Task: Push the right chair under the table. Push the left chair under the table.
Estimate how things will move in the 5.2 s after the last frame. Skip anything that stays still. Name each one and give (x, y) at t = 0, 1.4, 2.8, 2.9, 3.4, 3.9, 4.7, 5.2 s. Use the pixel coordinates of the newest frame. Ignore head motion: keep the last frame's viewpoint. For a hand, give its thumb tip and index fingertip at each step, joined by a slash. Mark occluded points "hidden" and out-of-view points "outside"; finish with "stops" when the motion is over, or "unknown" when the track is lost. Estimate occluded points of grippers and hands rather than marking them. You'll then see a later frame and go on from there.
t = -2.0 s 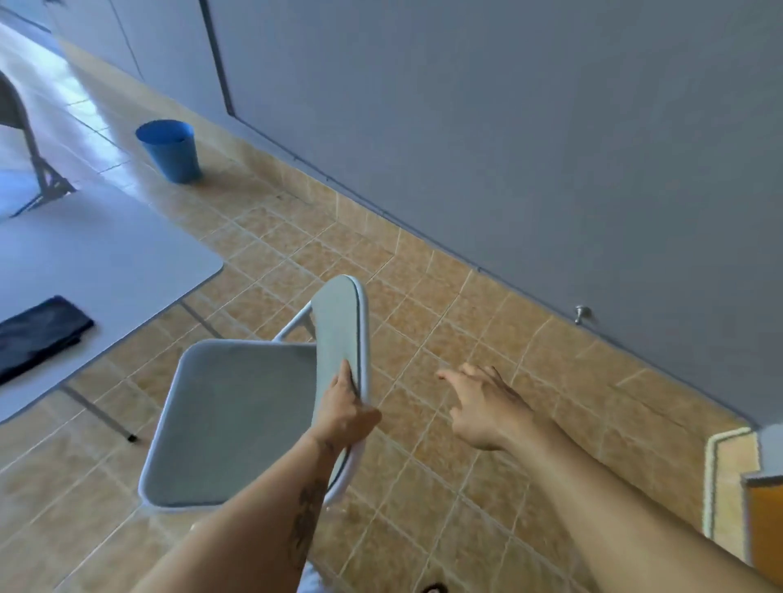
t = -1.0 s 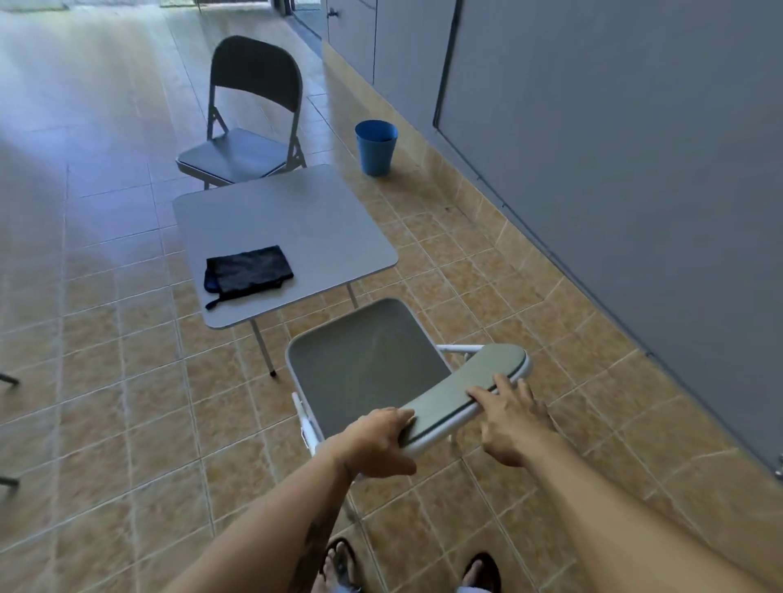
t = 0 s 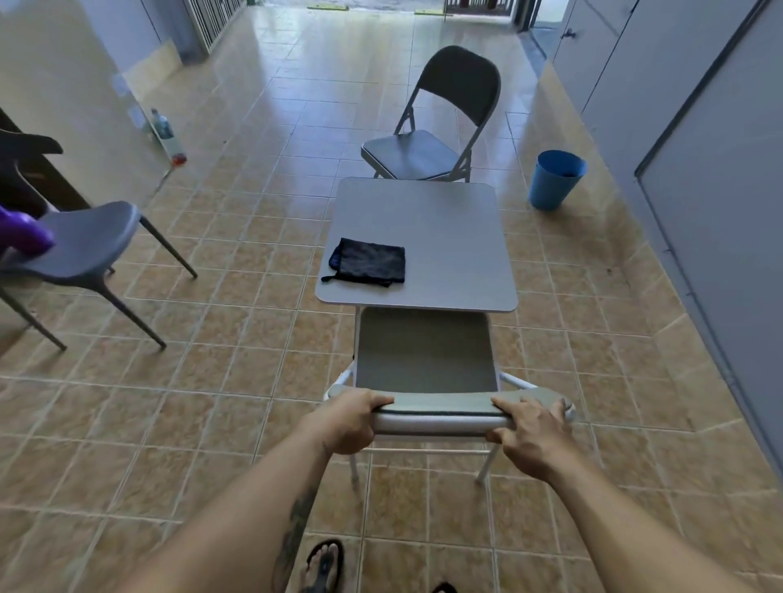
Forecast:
grey folding chair: (431, 389) (421, 360) hidden hidden hidden hidden hidden hidden
left hand: (366, 425)/(393, 399) (359, 348)/(364, 333) (123, 66)/(140, 64) (130, 44)/(147, 44) outside outside outside outside
right hand: (487, 428)/(492, 397) (470, 355)/(470, 333) (202, 74)/(217, 61) (217, 57)/(229, 45) (251, 1)/outside outside outside/(433, 1) (444, 27)/(450, 40)

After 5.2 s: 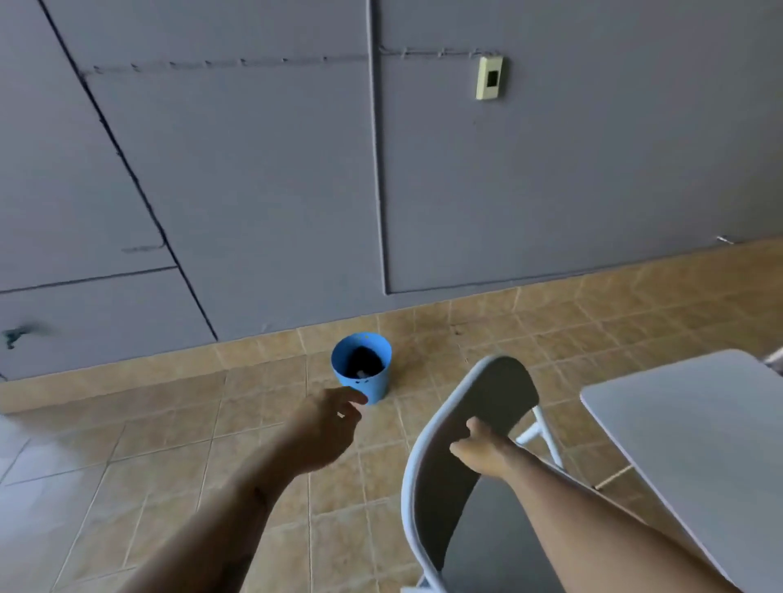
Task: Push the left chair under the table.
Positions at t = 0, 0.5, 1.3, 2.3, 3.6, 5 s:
grey folding chair: (489, 495) (504, 510) (512, 504) (552, 478) (575, 467) (592, 479)
left hand: (346, 414)/(370, 404) (436, 392)/(473, 384) (437, 410)/(471, 400) (497, 401)/(521, 402) (546, 399)/(571, 404) (554, 419)/(577, 420)
right hand: (460, 446)/(469, 434) (451, 443)/(462, 447) (411, 449)/(454, 436) (546, 521)/(560, 482) (620, 515)/(628, 486) (618, 505)/(644, 502)

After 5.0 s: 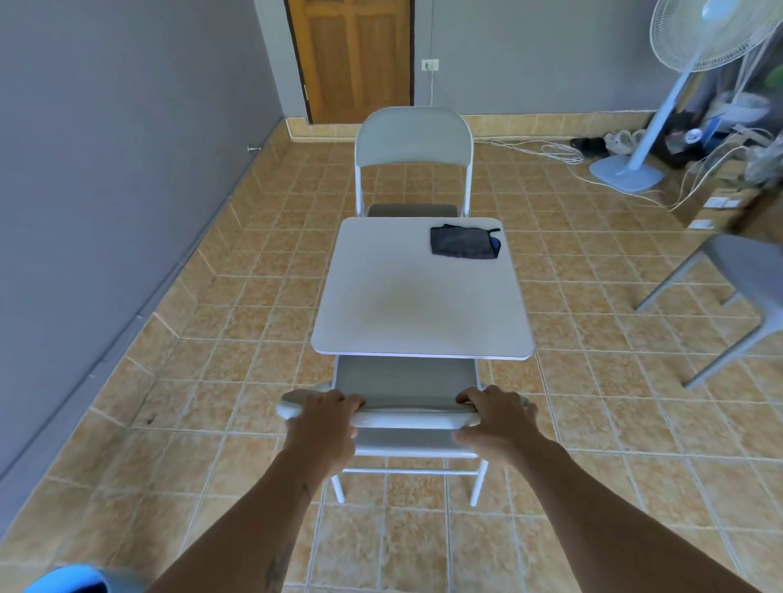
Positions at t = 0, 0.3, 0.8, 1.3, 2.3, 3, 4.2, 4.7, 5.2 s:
grey folding chair: (406, 416) (409, 420) (402, 420) (394, 423) (393, 420) (412, 397) stops
left hand: (350, 428)/(360, 400) (331, 436)/(346, 400) (324, 423)/(332, 410) (317, 427)/(324, 416) (322, 425)/(330, 411) (515, 249)/(527, 254) (539, 78)/(544, 76) (489, 73)/(486, 74) (441, 96)/(433, 104)
right hand: (457, 430)/(455, 399) (459, 438)/(460, 401) (458, 423)/(454, 394) (450, 436)/(458, 406) (452, 432)/(464, 398) (632, 274)/(625, 252) (610, 57)/(600, 52) (535, 33)/(521, 31) (448, 48)/(432, 50)

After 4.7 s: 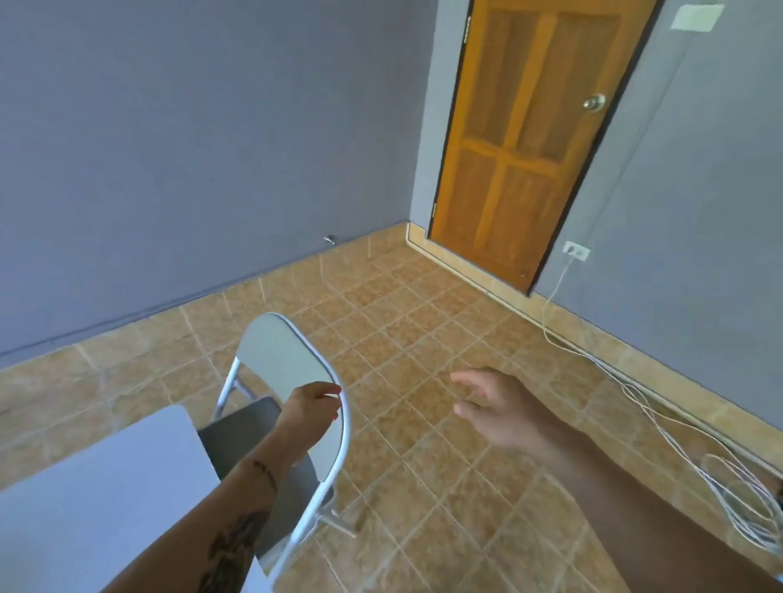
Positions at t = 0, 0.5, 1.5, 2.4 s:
grey folding chair: (272, 434) (280, 413) (278, 423) (273, 417)
left hand: (331, 404)/(342, 396) (335, 354)/(318, 358) (330, 349)/(303, 369) (325, 366)/(297, 369)
right hand: (455, 402)/(448, 371) (361, 302)/(342, 290) (300, 334)/(281, 343) (290, 323)/(273, 338)

